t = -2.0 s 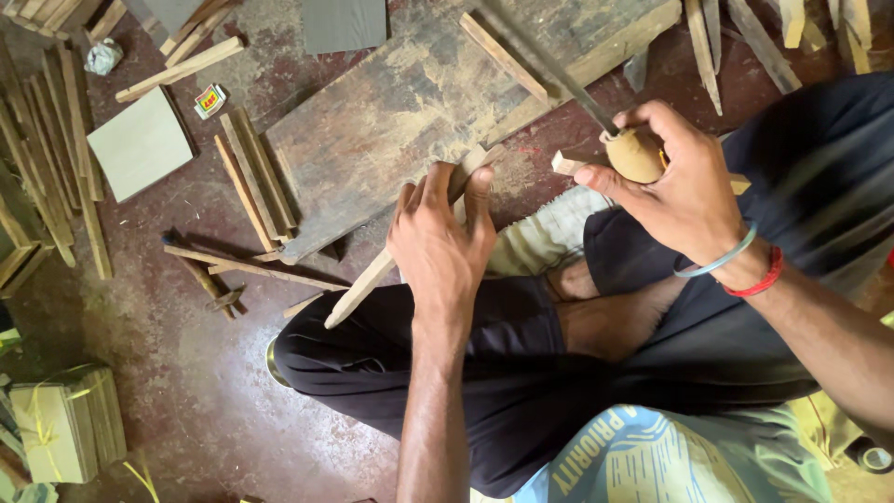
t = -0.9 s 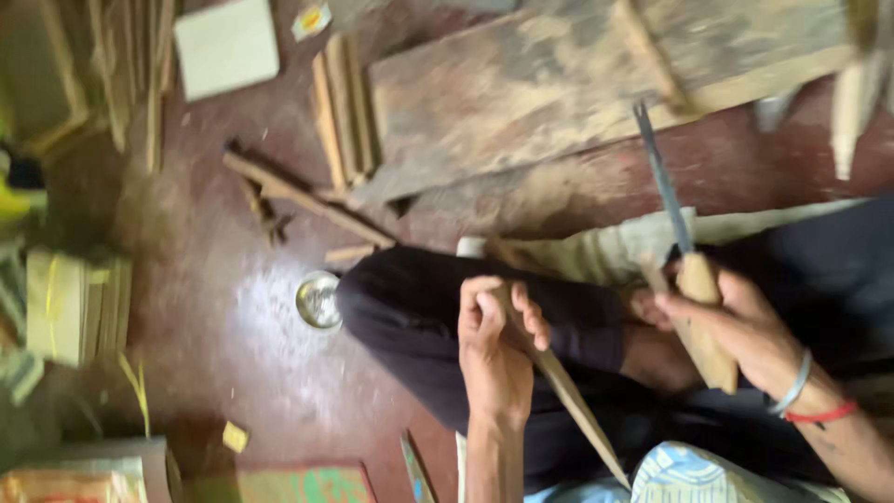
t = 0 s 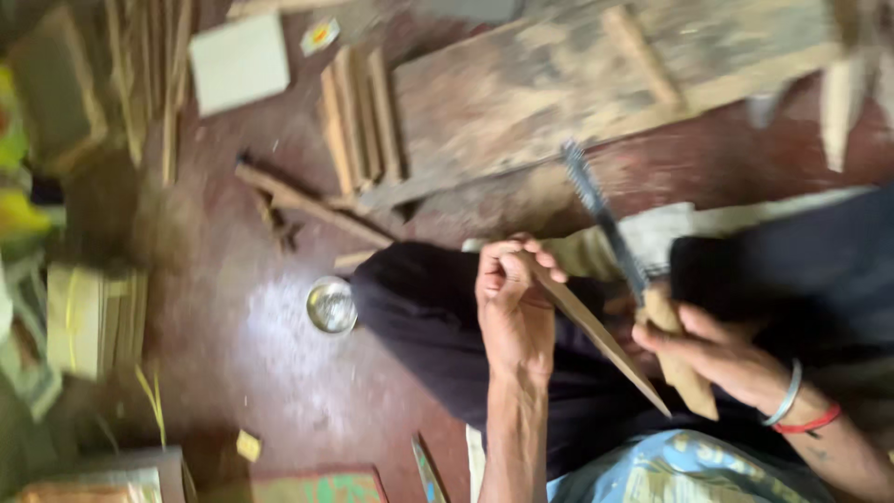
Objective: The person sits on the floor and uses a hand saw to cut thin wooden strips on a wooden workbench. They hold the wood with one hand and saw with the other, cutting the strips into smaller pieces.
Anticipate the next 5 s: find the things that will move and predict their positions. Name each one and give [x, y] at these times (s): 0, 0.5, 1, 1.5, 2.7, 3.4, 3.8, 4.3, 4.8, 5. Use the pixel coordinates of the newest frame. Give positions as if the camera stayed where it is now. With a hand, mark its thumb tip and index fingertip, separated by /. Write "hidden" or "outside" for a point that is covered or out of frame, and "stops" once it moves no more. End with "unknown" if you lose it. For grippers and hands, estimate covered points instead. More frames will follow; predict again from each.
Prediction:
hand saw with wooden handle: [638, 282] [738, 257] [723, 294] [733, 252] [565, 139] [563, 135] [572, 138] [586, 112] [563, 132] [565, 133]
pointed wooden strip: [592, 331] [659, 283] [650, 299] [581, 164] [453, 162] [454, 160] [458, 158] stops
left hand: [510, 254]/[515, 245] [604, 264]/[582, 217] [622, 269]/[626, 246] [598, 175]/[576, 155] [529, 133]/[520, 114] [526, 122]/[523, 109] stops
right hand: [627, 317]/[605, 301] [703, 354]/[706, 320] [718, 355]/[696, 326] [704, 302]/[705, 285] [562, 153]/[569, 163] [572, 157]/[583, 166] [577, 163]/[588, 176] [587, 152]/[599, 161] [571, 163]/[584, 159] [572, 165]/[585, 163]

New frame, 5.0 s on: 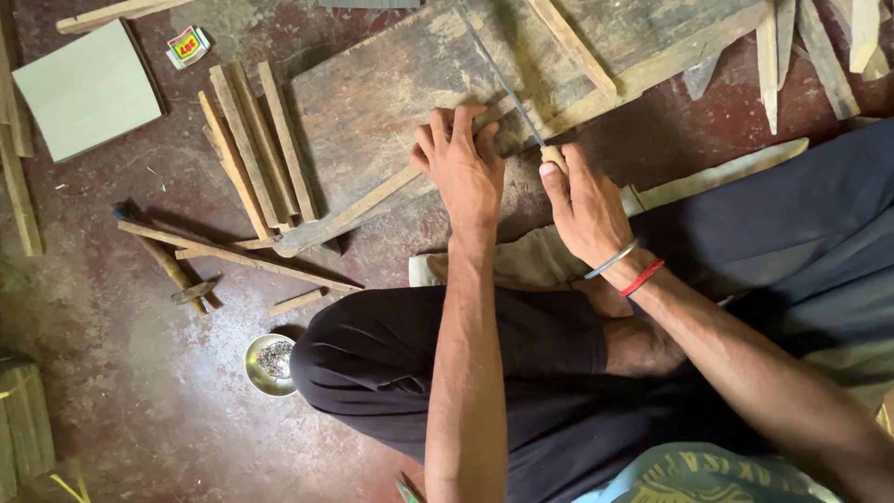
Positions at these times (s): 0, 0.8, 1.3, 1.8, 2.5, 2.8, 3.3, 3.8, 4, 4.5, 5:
hand saw with wooden handle: [534, 131] [532, 133] [515, 90] [522, 108] [524, 146] [527, 158] [537, 157] [526, 150] [516, 103] [503, 106] [521, 125]
pointed wooden strip: [416, 168] [417, 172] [410, 161] [422, 181] [407, 176] [408, 180] [408, 175] [398, 173] [400, 157] [385, 150] [397, 153]
left hand: [488, 125]/[480, 112] [495, 134]/[482, 111] [505, 165]/[485, 125] [499, 159]/[477, 121] [501, 140]/[483, 113] [482, 129]/[465, 108] [499, 135]/[481, 108] [498, 131]/[476, 107] [496, 157]/[472, 116] [483, 148]/[455, 106] [490, 128]/[472, 99]
right hand: [547, 170]/[557, 162] [549, 148]/[553, 162] [532, 125]/[546, 138] [546, 145]/[551, 161] [534, 169]/[531, 176] [544, 161]/[546, 178] [558, 133]/[562, 152] [546, 131]/[549, 151] [534, 132]/[559, 163] [523, 137]/[549, 169] [537, 150]/[553, 144]

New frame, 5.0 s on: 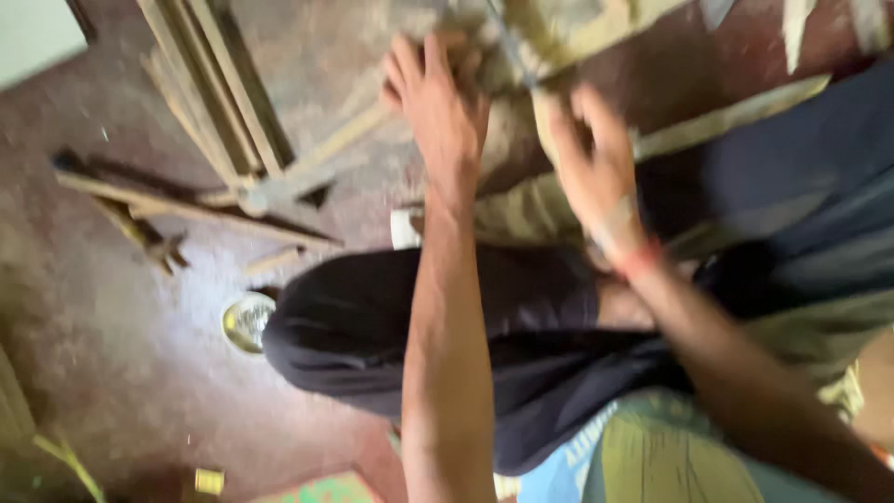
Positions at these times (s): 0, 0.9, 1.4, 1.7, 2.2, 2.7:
hand saw with wooden handle: [528, 78] [617, 102] [661, 82] [662, 101] [706, 133] [712, 173]
pointed wooden strip: [386, 108] [408, 117] [533, 123] [620, 227] [640, 339] [583, 229]
left hand: [491, 78]/[471, 44] [484, 78]/[475, 62] [573, 127]/[542, 101] [638, 239]/[622, 196] [643, 359]/[639, 294] [571, 233]/[576, 229]
right hand: [545, 110]/[563, 102] [638, 125]/[634, 138] [679, 128]/[672, 144] [687, 140]/[674, 154] [727, 188]/[710, 194] [750, 262]/[770, 226]

